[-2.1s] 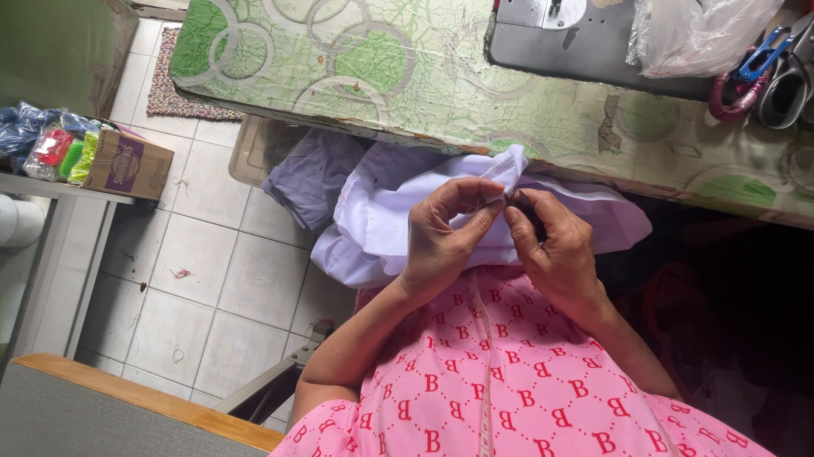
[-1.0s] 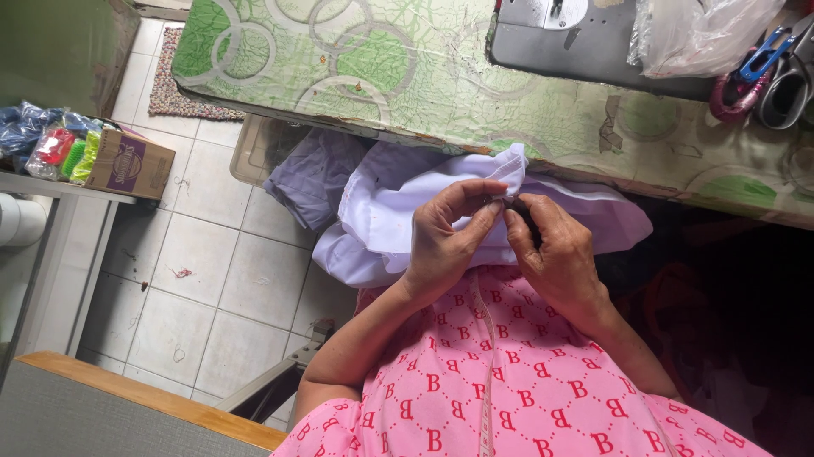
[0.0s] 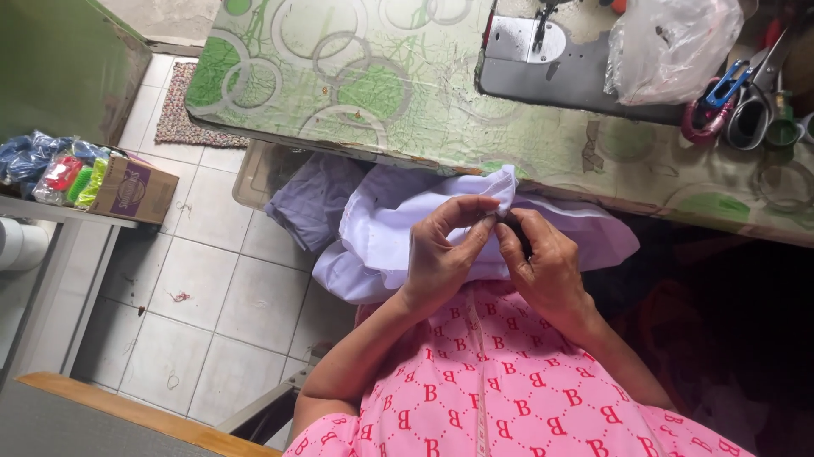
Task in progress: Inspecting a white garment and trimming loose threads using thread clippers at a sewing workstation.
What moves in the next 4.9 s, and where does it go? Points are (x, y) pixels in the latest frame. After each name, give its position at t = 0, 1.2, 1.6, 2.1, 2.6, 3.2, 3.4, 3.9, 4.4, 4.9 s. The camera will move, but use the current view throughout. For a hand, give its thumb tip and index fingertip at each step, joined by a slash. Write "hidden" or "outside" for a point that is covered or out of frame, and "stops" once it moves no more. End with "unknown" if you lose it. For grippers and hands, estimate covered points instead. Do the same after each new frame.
white garment: (439, 228) (448, 242) (457, 244) (451, 234) (470, 246) (465, 249) stops
black thread clippers: (515, 228) (512, 208) (541, 198) (488, 234) (538, 232) (491, 224) (499, 210) (490, 221) stops
left hand: (493, 221)/(496, 203) (431, 240)/(428, 213) (411, 211)/(417, 188) (415, 195)/(425, 184) (479, 219)/(484, 200) (450, 229)/(459, 206) (447, 228)/(451, 198) (448, 210)/(448, 192) (457, 219)/(456, 195) (459, 221)/(461, 198)
right hand: (498, 223)/(498, 221) (480, 218)/(471, 207) (512, 204)/(509, 187) (487, 234)/(470, 218) (503, 220)/(498, 212) (467, 227)/(469, 216) (471, 217)/(477, 220) (469, 224)/(473, 208) (469, 220)/(474, 215) (474, 222)/(478, 215)

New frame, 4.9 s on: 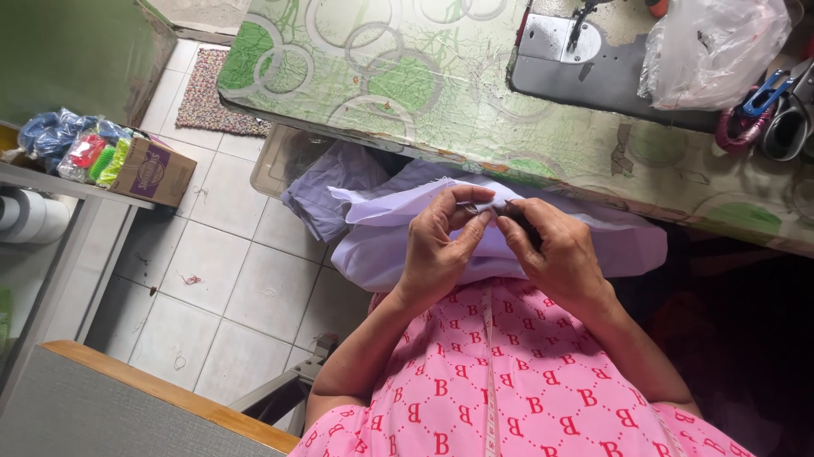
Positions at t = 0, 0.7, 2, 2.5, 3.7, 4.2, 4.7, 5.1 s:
white garment: (483, 241) (498, 239) (483, 243) (489, 241) (470, 221) (466, 221) (471, 227) (479, 217)
black thread clippers: (519, 220) (534, 209) (532, 250) (579, 225) (624, 267) (605, 281) (599, 270) (654, 245)
left hand: (485, 216)/(489, 194) (493, 222)/(496, 194) (471, 234)/(472, 216) (455, 222)/(456, 203) (351, 180)/(362, 176) (387, 195)/(382, 176) (439, 187)/(452, 211) (496, 211)/(493, 230)
right hand: (499, 218)/(503, 212) (523, 210)/(520, 219) (500, 247)/(494, 245) (551, 216)/(546, 216) (619, 256)/(612, 247) (600, 264)/(589, 255) (589, 248)/(581, 244) (631, 240)/(645, 210)

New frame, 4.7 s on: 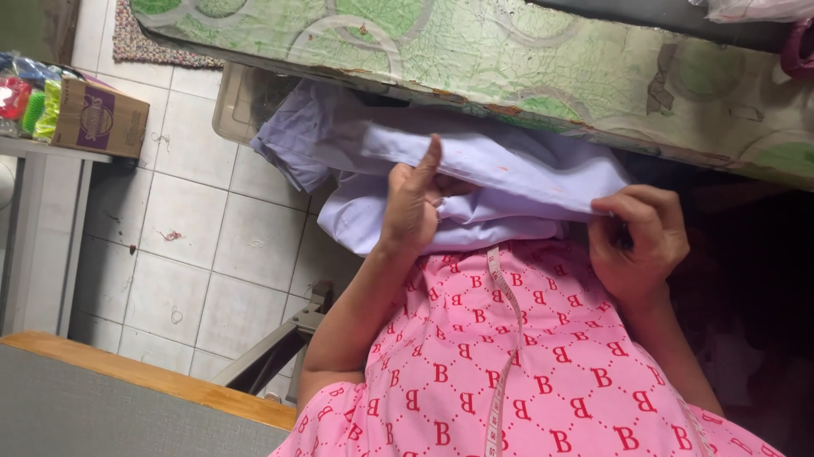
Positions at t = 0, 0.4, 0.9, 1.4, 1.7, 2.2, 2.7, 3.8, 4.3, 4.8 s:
black thread clippers: (618, 232) (684, 202) (554, 190) (551, 186) (551, 186) (609, 189) (570, 198) (582, 215) (641, 197) (600, 170)
left hand: (431, 137)/(448, 165) (501, 167)/(497, 190) (522, 171)/(512, 165) (514, 173)/(508, 154) (518, 174)/(517, 155) (512, 175)/(515, 162) (515, 164)/(502, 164) (431, 121)/(438, 129) (527, 196)/(528, 166) (504, 198)/(495, 181)
right hand: (607, 205)/(600, 203) (657, 195)/(678, 159) (529, 187)/(532, 179) (529, 180)/(535, 178) (531, 181)/(535, 179) (570, 179)/(593, 165) (546, 178)/(555, 176) (569, 205)/(567, 190) (599, 174)/(600, 173) (566, 169)/(583, 147)

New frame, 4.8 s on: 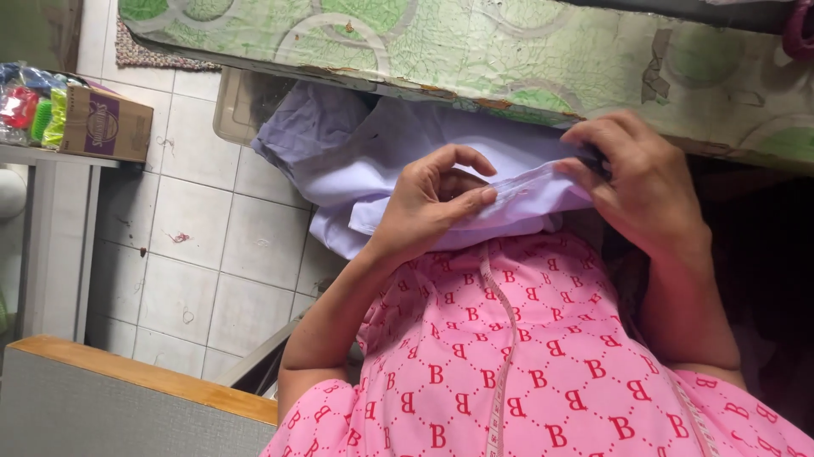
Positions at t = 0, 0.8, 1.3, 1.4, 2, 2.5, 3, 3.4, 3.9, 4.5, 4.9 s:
white garment: (464, 178) (468, 173) (470, 169) (475, 171) (491, 168) (496, 177) (511, 182) (498, 173) (505, 178) (493, 157) (476, 154)
black thread clippers: (598, 163) (532, 210) (583, 194) (565, 206) (583, 195) (664, 169) (587, 204) (538, 226) (596, 180) (591, 199) (540, 198)
left hand: (497, 195)/(488, 178) (488, 190)/(484, 170) (491, 188)/(483, 170) (495, 187)/(486, 169) (507, 172)/(507, 160) (482, 160)/(483, 145) (511, 169)/(506, 149) (515, 184)/(521, 167) (510, 190)/(505, 147) (507, 200)/(514, 193) (498, 208)/(502, 210)
right hand: (563, 163)/(579, 139) (509, 209)/(509, 203) (538, 194)/(548, 187) (514, 201)/(526, 185) (549, 182)/(559, 181) (632, 147)/(640, 141) (555, 185)/(551, 176) (545, 204)/(536, 197) (564, 156)/(563, 153) (576, 206)/(574, 175) (520, 207)/(525, 189)

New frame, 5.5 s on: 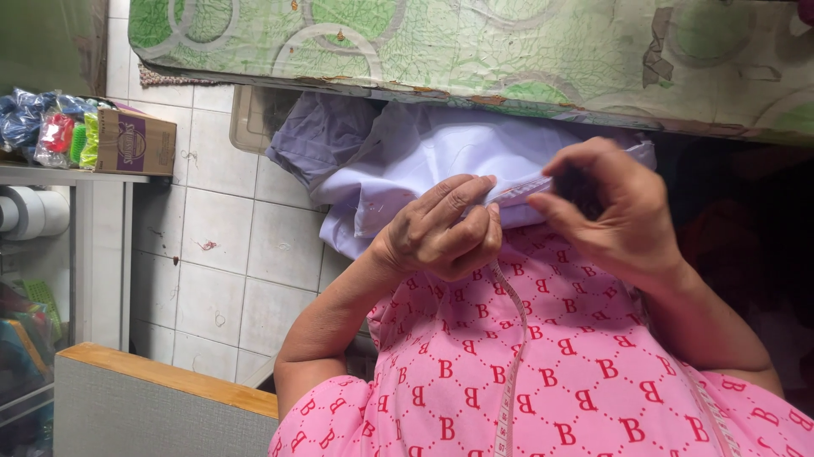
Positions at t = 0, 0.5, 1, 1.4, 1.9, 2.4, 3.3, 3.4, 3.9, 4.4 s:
white garment: (471, 163) (471, 164) (460, 163) (478, 170) (489, 175) (483, 173) (467, 174) (473, 172) (479, 167) (471, 173)
black thread clippers: (579, 192) (532, 206) (587, 179) (635, 203) (622, 202) (764, 174) (721, 203) (637, 218) (665, 167) (644, 197)
left hand: (489, 214)/(493, 220) (500, 227)/(496, 237) (494, 216)/(487, 230) (502, 214)/(503, 220) (523, 218)/(527, 217) (482, 200)/(479, 215) (497, 220)/(507, 216) (519, 211)/(528, 208) (538, 196)/(540, 181) (535, 174)/(542, 152)
right hand: (534, 198)/(553, 174) (511, 212)/(516, 203) (557, 177)/(561, 179) (596, 204)/(599, 186) (591, 198)/(589, 200) (719, 156)/(724, 154) (643, 194)/(653, 185) (581, 222)/(583, 186) (608, 161)/(607, 166) (575, 188)/(586, 162)

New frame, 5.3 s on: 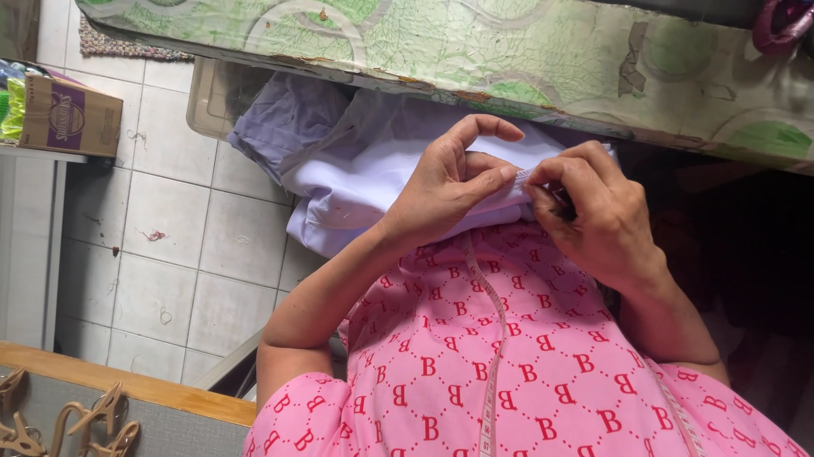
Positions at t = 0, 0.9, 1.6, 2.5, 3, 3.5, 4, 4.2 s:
black thread clippers: (558, 201) (656, 203) (572, 198) (571, 195) (619, 174) (645, 175) (607, 174) (584, 199)
left hand: (510, 174)/(517, 141) (517, 172)/(514, 138) (525, 170)/(517, 131) (525, 165)/(517, 126) (524, 165)/(516, 131) (522, 168)/(512, 134) (508, 175)/(501, 139) (509, 167)/(502, 132)
right hand: (536, 182)/(540, 178) (589, 191)/(602, 193) (547, 191)/(548, 183) (545, 183)/(546, 180) (578, 175)/(586, 172) (593, 161)/(603, 169) (548, 163)/(572, 138) (557, 185)/(562, 171)

